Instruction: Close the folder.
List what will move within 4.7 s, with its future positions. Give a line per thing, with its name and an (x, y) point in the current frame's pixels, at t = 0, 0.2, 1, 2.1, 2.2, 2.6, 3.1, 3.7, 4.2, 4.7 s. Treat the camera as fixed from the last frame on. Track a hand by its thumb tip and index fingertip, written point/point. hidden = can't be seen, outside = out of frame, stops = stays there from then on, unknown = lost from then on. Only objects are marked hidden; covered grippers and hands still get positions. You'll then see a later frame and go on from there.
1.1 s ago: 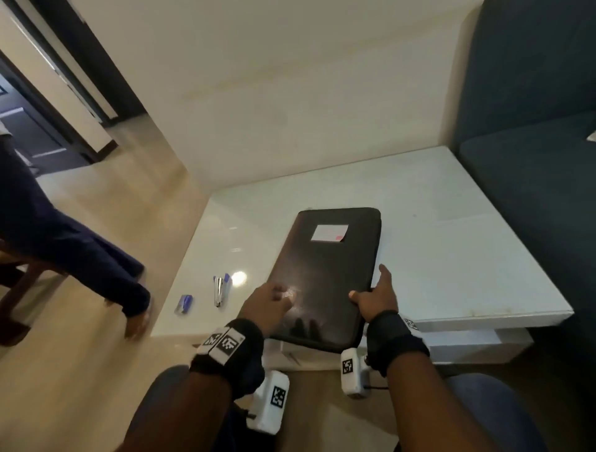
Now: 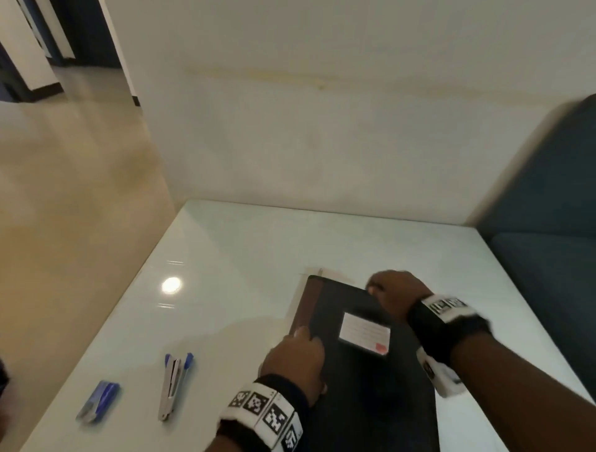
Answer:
black zip folder with brown spine and white label: (361, 396) (355, 380) (359, 378) (371, 393) (371, 394) (384, 415) (366, 375) (358, 362) (358, 358) (354, 360)
left hand: (323, 386)/(316, 346) (317, 386)/(323, 342) (322, 382)/(333, 324) (355, 390)/(339, 307) (355, 388)/(339, 307) outside/(380, 436) outside/(373, 400) (283, 400)/(341, 382) (282, 401)/(341, 383) (294, 389)/(295, 354)
right hand: (371, 288)/(367, 290) (344, 268)/(322, 268) (383, 283)/(386, 287) (447, 450)/(437, 447) outside outside outside outside outside/(266, 433) (400, 415)/(407, 421)

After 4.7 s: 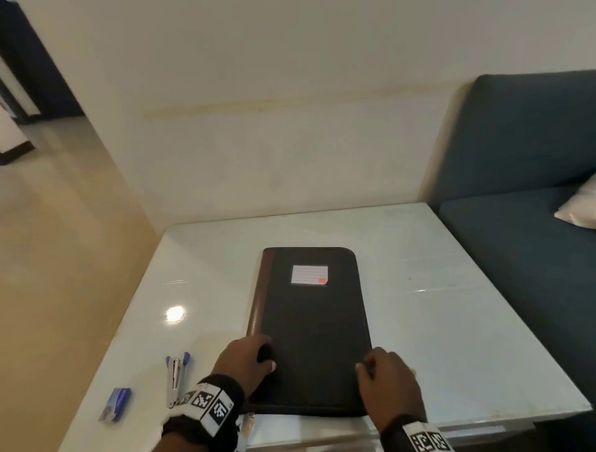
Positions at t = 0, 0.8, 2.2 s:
black zip folder with brown spine and white label: (308, 322) (226, 269) (177, 274)
left hand: (273, 359)/(272, 333) (189, 314)/(179, 313) (119, 369)/(98, 378)
right hand: (356, 360)/(364, 364) (276, 301)/(277, 286) (194, 345)/(217, 312)

